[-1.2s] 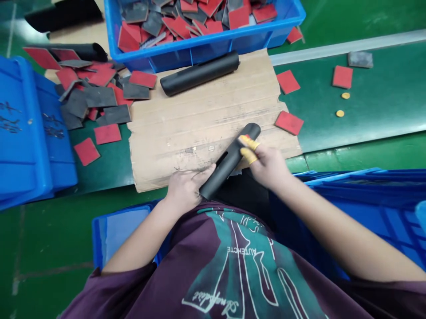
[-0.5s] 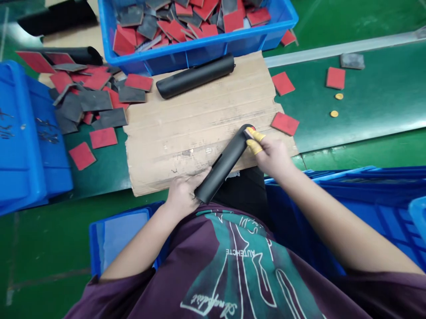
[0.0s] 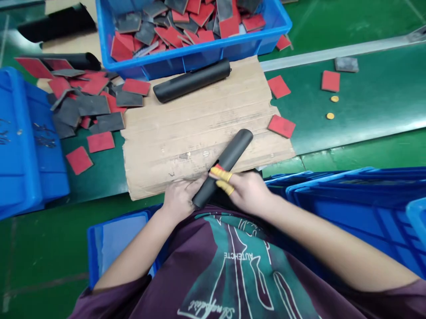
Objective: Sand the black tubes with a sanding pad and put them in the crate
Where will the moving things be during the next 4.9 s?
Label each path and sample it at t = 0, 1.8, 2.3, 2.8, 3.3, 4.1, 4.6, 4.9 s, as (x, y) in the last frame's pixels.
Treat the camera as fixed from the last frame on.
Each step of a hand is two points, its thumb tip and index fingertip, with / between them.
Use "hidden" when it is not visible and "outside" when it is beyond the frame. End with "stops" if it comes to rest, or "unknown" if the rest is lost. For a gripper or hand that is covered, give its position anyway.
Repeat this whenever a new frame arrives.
black tube: (222, 169) (212, 166) (213, 170) (215, 174) (210, 166) (216, 165) (215, 165) (210, 164)
red and gray sanding pad: (216, 171) (237, 132) (215, 163) (231, 145) (202, 178) (240, 132) (224, 149) (202, 179)
left hand: (198, 192)/(208, 174) (204, 187)/(205, 178) (201, 194)/(202, 182) (201, 199)/(201, 183) (201, 185)/(194, 195) (192, 201)/(199, 182) (197, 197)/(208, 182) (191, 202)/(199, 191)
right hand: (226, 166)/(218, 156) (229, 157)/(222, 146) (225, 159)/(217, 149) (232, 152)/(225, 141) (210, 176)/(203, 164) (238, 141)/(234, 130) (221, 166)/(214, 154) (210, 180)/(201, 169)

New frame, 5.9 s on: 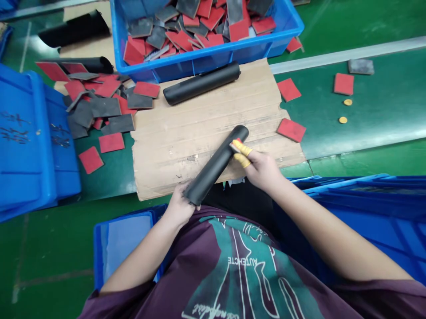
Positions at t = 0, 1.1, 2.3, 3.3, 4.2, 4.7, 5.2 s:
black tube: (216, 166) (214, 168) (294, 202) hidden hidden hidden hidden
black tube: (202, 84) (202, 84) (202, 84) (200, 81) (240, 127) (297, 190) (297, 211)
red and gray sanding pad: (236, 144) (239, 136) outside hidden hidden outside outside
left hand: (196, 201)/(203, 197) (202, 195)/(203, 197) (245, 201)/(233, 217) (185, 100)/(172, 80) (233, 121)/(250, 115) (276, 231)/(283, 210) (277, 269)/(274, 240)
right hand: (233, 160)/(225, 149) (230, 161)/(224, 149) outside/(416, 145) unknown

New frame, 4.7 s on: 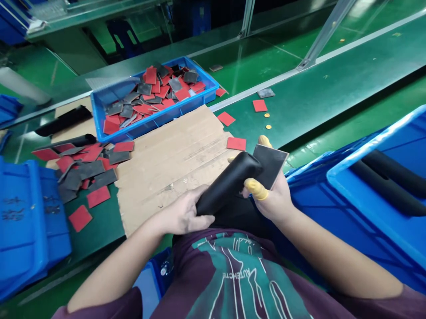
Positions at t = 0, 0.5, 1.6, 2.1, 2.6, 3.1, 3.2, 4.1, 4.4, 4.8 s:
black tube: (225, 186) (224, 199) (203, 198) (206, 195) (208, 193) (215, 186) (216, 187) (213, 189) (207, 195) (207, 190)
red and gray sanding pad: (268, 165) (269, 167) (217, 165) (218, 168) (228, 160) (234, 159) (235, 159) (233, 164) (219, 162) (218, 163)
left hand: (216, 218)/(222, 203) (217, 242)/(220, 226) (214, 208)/(211, 200) unknown
right hand: (247, 179)/(256, 136) (240, 188)/(259, 137) (217, 170)/(211, 163) (218, 172)/(212, 166) (230, 162)/(221, 156) (227, 171)/(224, 145) (227, 171)/(224, 145) (219, 179)/(218, 148) (208, 181)/(206, 166) (206, 184)/(205, 167)

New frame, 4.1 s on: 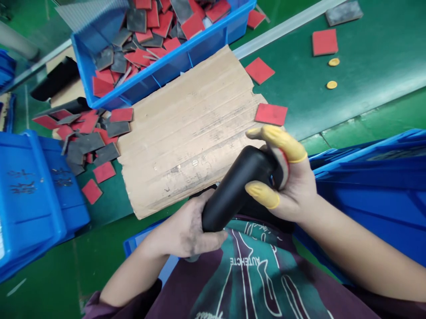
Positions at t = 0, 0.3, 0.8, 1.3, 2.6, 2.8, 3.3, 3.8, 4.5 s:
black tube: (232, 193) (220, 190) (222, 189) (229, 179) (220, 164) (215, 166) (209, 167) (207, 173) (205, 169)
red and gray sanding pad: (281, 165) (245, 150) (248, 156) (255, 135) (255, 117) (248, 120) (240, 122) (233, 137) (239, 128)
left hand: (229, 236)/(231, 212) (219, 221)/(220, 197) (212, 219)/(215, 191) (214, 208)/(210, 189) (200, 197)/(204, 171) (201, 193)/(202, 170) (197, 191)/(195, 173) (196, 194)/(194, 176) (196, 190)/(192, 174)
right hand: (247, 189)/(251, 126) (225, 180)/(222, 153) (222, 192)/(223, 160) (218, 175)/(225, 156) (232, 124)/(250, 97) (231, 130)/(238, 108) (234, 136)/(235, 122) (225, 153)/(221, 142) (227, 146)/(224, 136)

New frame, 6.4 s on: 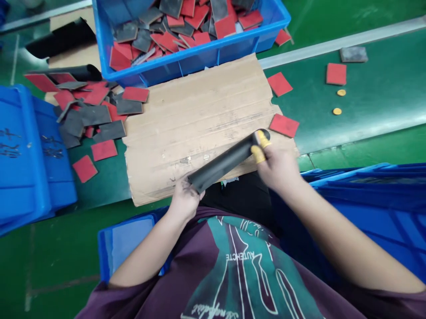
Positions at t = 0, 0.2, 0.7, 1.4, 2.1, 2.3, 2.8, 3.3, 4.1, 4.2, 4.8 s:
black tube: (226, 162) (231, 162) (233, 162) (229, 162) (231, 165) (233, 166) (236, 166) (233, 167) (228, 169) (228, 169) (225, 165)
red and gray sanding pad: (258, 138) (203, 183) (216, 181) (255, 139) (248, 145) (249, 145) (233, 165) (266, 132) (248, 151) (272, 134) (239, 156)
left hand: (207, 177)/(204, 185) (205, 185)/(206, 180) (203, 193)/(214, 173) (204, 178)/(210, 172) (197, 190)/(210, 171) (196, 190)/(212, 170) (198, 185)/(215, 171) (197, 185)/(213, 173) (210, 186)/(206, 176) (208, 184)/(206, 175) (213, 176)/(202, 182)
right hand: (250, 153)/(249, 141) (207, 194)/(203, 176) (227, 184)/(218, 174) (248, 157)/(240, 144) (246, 159)/(239, 147) (250, 155)/(242, 145) (240, 169)/(233, 156) (260, 146)/(254, 133) (256, 155)/(250, 142) (261, 151)/(254, 139) (249, 158)/(242, 144)

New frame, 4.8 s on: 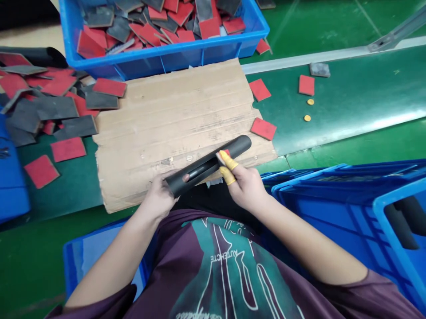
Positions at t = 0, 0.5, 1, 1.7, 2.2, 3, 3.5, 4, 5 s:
black tube: (208, 167) (204, 166) (213, 173) (215, 162) (213, 164) (211, 164) (215, 162) (214, 165) (214, 167)
red and gray sanding pad: (223, 157) (245, 144) (251, 137) (228, 153) (240, 132) (230, 140) (211, 161) (253, 137) (241, 132)
left hand: (195, 177)/(185, 184) (192, 176)/(183, 181) (189, 191)/(199, 178) (182, 189)/(202, 164) (184, 190)/(201, 165) (191, 188)/(201, 172) (190, 189)/(203, 170) (185, 192)/(201, 171) (189, 191)/(197, 176)
right hand: (232, 159)/(225, 145) (244, 150)/(239, 138) (242, 150)/(234, 141) (231, 161)/(225, 147) (234, 148)/(228, 136) (223, 155)/(217, 142) (217, 170)/(208, 156) (250, 138)/(244, 129) (244, 136)/(240, 127)

